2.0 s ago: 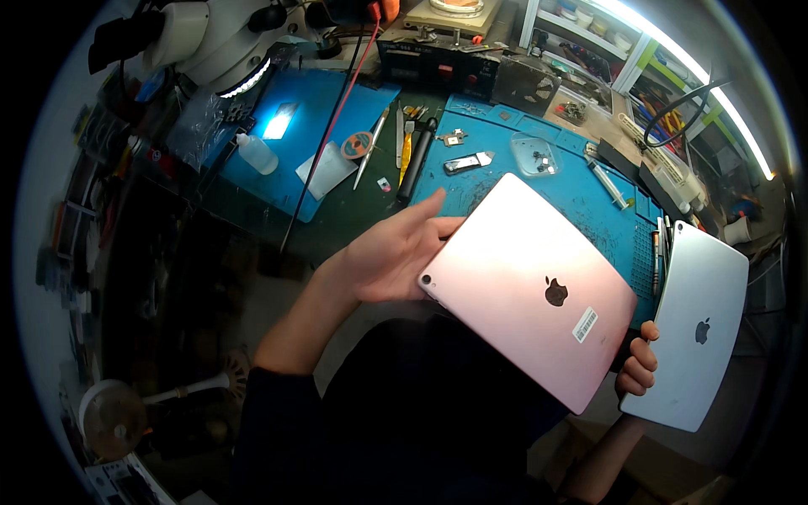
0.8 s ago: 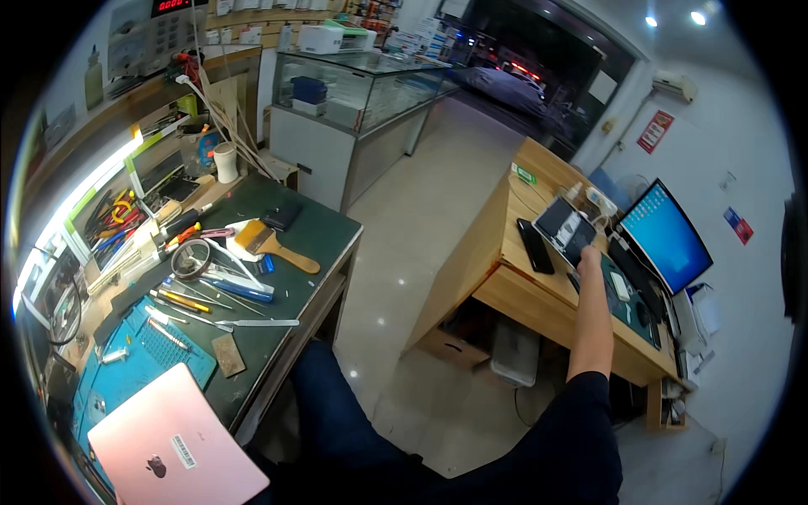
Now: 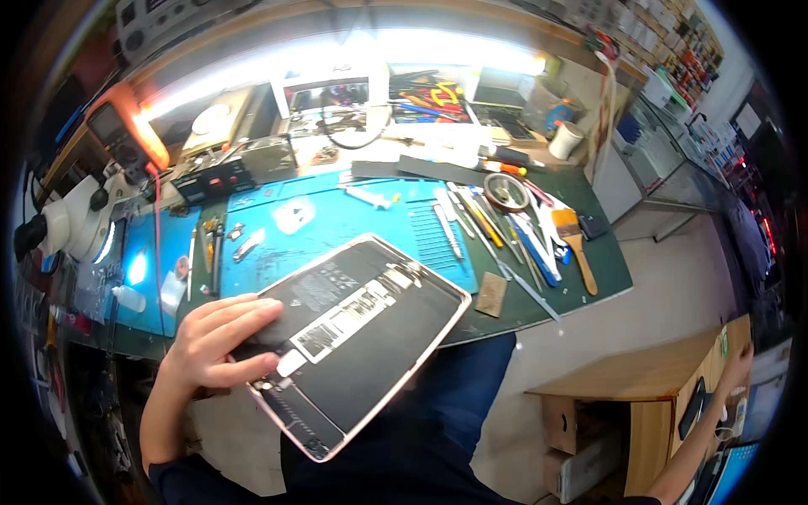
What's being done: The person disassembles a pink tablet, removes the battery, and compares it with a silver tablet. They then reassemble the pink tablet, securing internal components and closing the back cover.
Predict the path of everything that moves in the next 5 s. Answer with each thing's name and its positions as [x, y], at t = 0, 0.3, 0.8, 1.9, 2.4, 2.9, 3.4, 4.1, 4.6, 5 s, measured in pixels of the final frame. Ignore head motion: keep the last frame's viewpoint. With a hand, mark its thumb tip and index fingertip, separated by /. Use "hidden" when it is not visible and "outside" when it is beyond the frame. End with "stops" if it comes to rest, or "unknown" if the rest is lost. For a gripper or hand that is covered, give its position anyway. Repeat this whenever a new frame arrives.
pink tablet: [351, 338] [335, 304] [343, 291] stops
small screwdriver: hidden hidden [455, 201] [429, 206] [433, 203] [434, 206] [437, 201] [438, 199] [485, 200] [513, 232]
tablet logic board: [351, 316] [339, 295] [345, 285] stops
left hand: [271, 354]/[272, 353] [244, 296]/[262, 272] [243, 276]/[253, 249] [270, 290]/[274, 267] [276, 295]/[283, 263] [265, 296]/[265, 278] [264, 326]/[266, 312] [253, 303]/[254, 296] [258, 326]/[265, 301] [259, 324]/[264, 300]
right hand: [744, 345]/[751, 341] [559, 222]/[558, 204] [459, 222]/[457, 203] [431, 187]/[429, 150] [435, 182]/[433, 149] [438, 179]/[436, 148] [439, 177]/[437, 146] [439, 178]/[437, 146] [477, 208]/[481, 191] [516, 234]/[520, 224]

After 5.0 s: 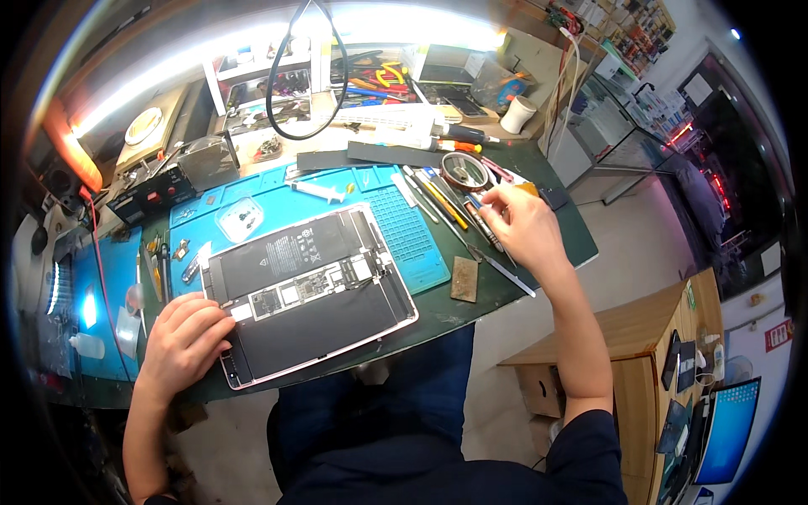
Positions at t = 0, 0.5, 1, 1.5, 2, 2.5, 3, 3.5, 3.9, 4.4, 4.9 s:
dark-handled pry knife: hidden [438, 204] [466, 203] [312, 296] [299, 301] [288, 318] [277, 326] [283, 321] [280, 318] stops
left hand: [230, 347]/[230, 321] [244, 378]/[227, 329] [262, 398]/[236, 328] [263, 400]/[240, 330] [265, 403]/[242, 334] unknown
right hand: [484, 211]/[487, 200] [458, 227]/[455, 214] [483, 221]/[473, 200] [369, 292]/[335, 282] [333, 301]/[295, 296] [340, 336]/[302, 317] [322, 356]/[289, 328] [313, 335]/[292, 316] [324, 324]/[296, 311] [322, 321]/[297, 306] [311, 321]/[293, 306]

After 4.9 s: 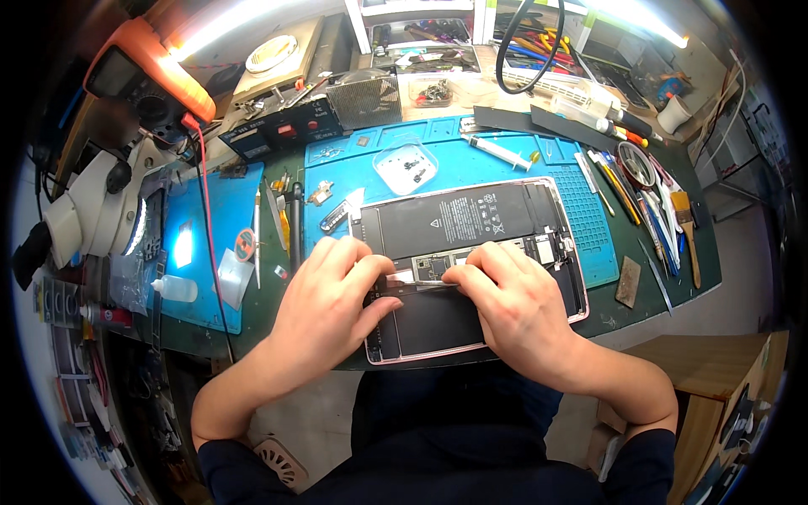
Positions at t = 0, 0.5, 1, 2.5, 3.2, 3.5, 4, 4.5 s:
dark-handled pry knife: [439, 283] [502, 246] [517, 279] [401, 290] [392, 286] stops
left hand: [389, 304]/[387, 276] [398, 303]/[391, 283] [396, 301]/[385, 284] [390, 276]/[386, 273] [382, 257]/[377, 247] [365, 273]/[379, 261] [371, 305]/[376, 282] [367, 306]/[376, 276]
right hand: [475, 298]/[460, 278] [556, 262]/[533, 244] [521, 281]/[521, 272] [417, 298]/[426, 279] [414, 292]/[419, 271] stops

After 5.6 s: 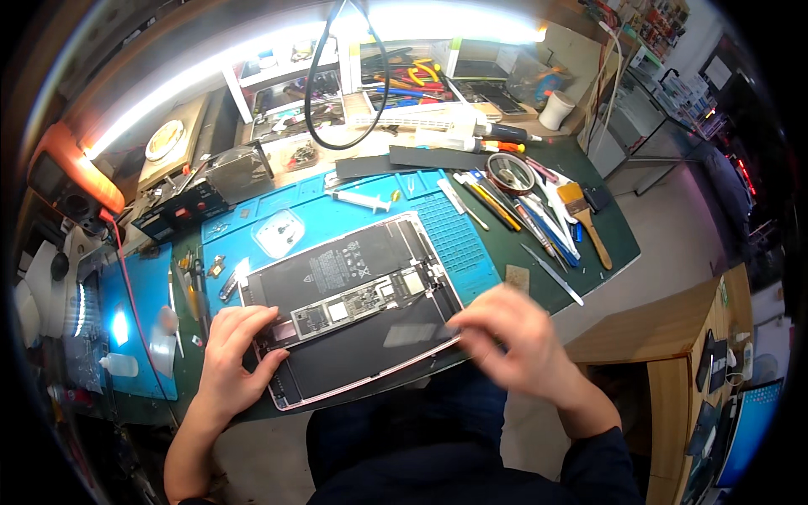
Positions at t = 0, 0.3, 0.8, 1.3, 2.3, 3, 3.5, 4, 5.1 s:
dark-handled pry knife: [436, 332] [499, 236] [505, 247] stops
flat metal blade tool: [553, 274] [545, 275] [532, 277] [527, 223] [524, 247] stops
metal tweezers with yellow band: hidden hidden hidden hidden [556, 237] [554, 246] [570, 275] [470, 292] [471, 308]
left hand: [281, 355]/[274, 314] [277, 356]/[273, 314] [291, 357]/[282, 307] [324, 352]/[322, 289] [320, 347]/[319, 289] [323, 347]/[324, 287] [324, 345]/[327, 289] [328, 349]/[332, 293] [327, 350]/[332, 294]
right hand: [465, 339]/[459, 320] [527, 259]/[526, 250] [533, 263]/[515, 252] [536, 256]/[523, 244] [554, 247]/[559, 247] [560, 257]/[565, 257] [538, 274]/[520, 248] [456, 298]/[456, 267] [463, 302]/[451, 287]

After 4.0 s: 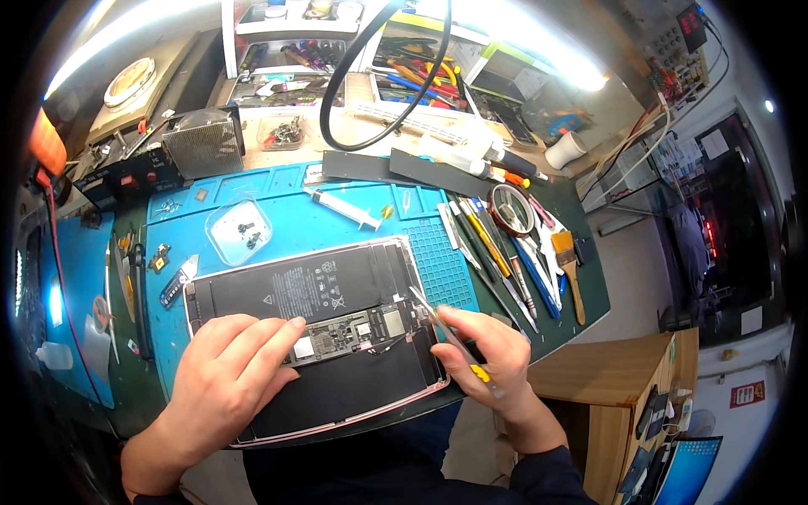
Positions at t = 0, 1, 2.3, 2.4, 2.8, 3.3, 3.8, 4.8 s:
metal tweezers with yellow band: [454, 341] [449, 355] [468, 364] [470, 364] [471, 367] [469, 368] [460, 372] [473, 357]
right hand: [436, 344]/[444, 311] [438, 343]/[432, 329] [452, 355]/[449, 341] [453, 356]/[450, 343] [453, 358]/[450, 346] [453, 358]/[449, 346] [446, 361]/[441, 349] [456, 351]/[455, 334]

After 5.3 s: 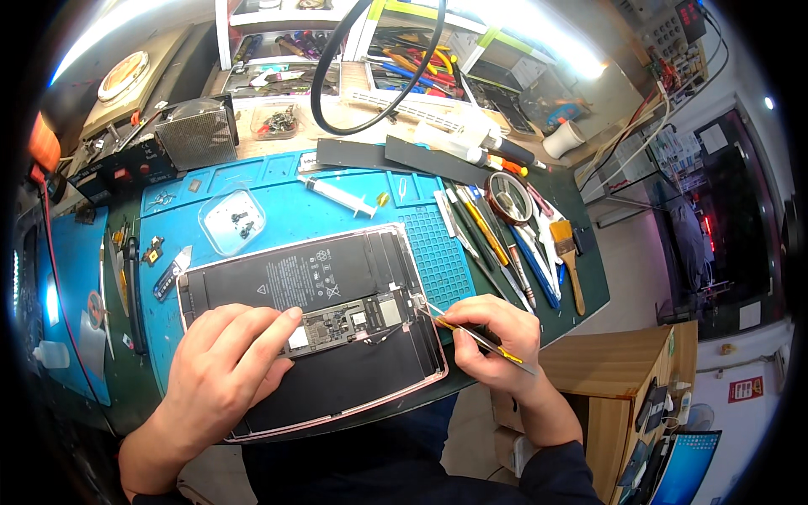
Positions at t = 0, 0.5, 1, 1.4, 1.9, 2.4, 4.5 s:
metal tweezers with yellow band: [478, 340] [481, 331] [469, 360] [458, 363] [453, 354] [453, 352] hidden
left hand: [272, 369]/[292, 316] [271, 370]/[294, 316] [274, 368]/[295, 314] [270, 369]/[292, 314] [274, 368]/[295, 313] [274, 366]/[296, 313] [270, 364]/[284, 300]
right hand: [458, 330]/[452, 315] [457, 327]/[450, 314] [449, 347]/[445, 335] [440, 350]/[438, 340] [442, 347]/[442, 337] [441, 345]/[442, 335] unknown

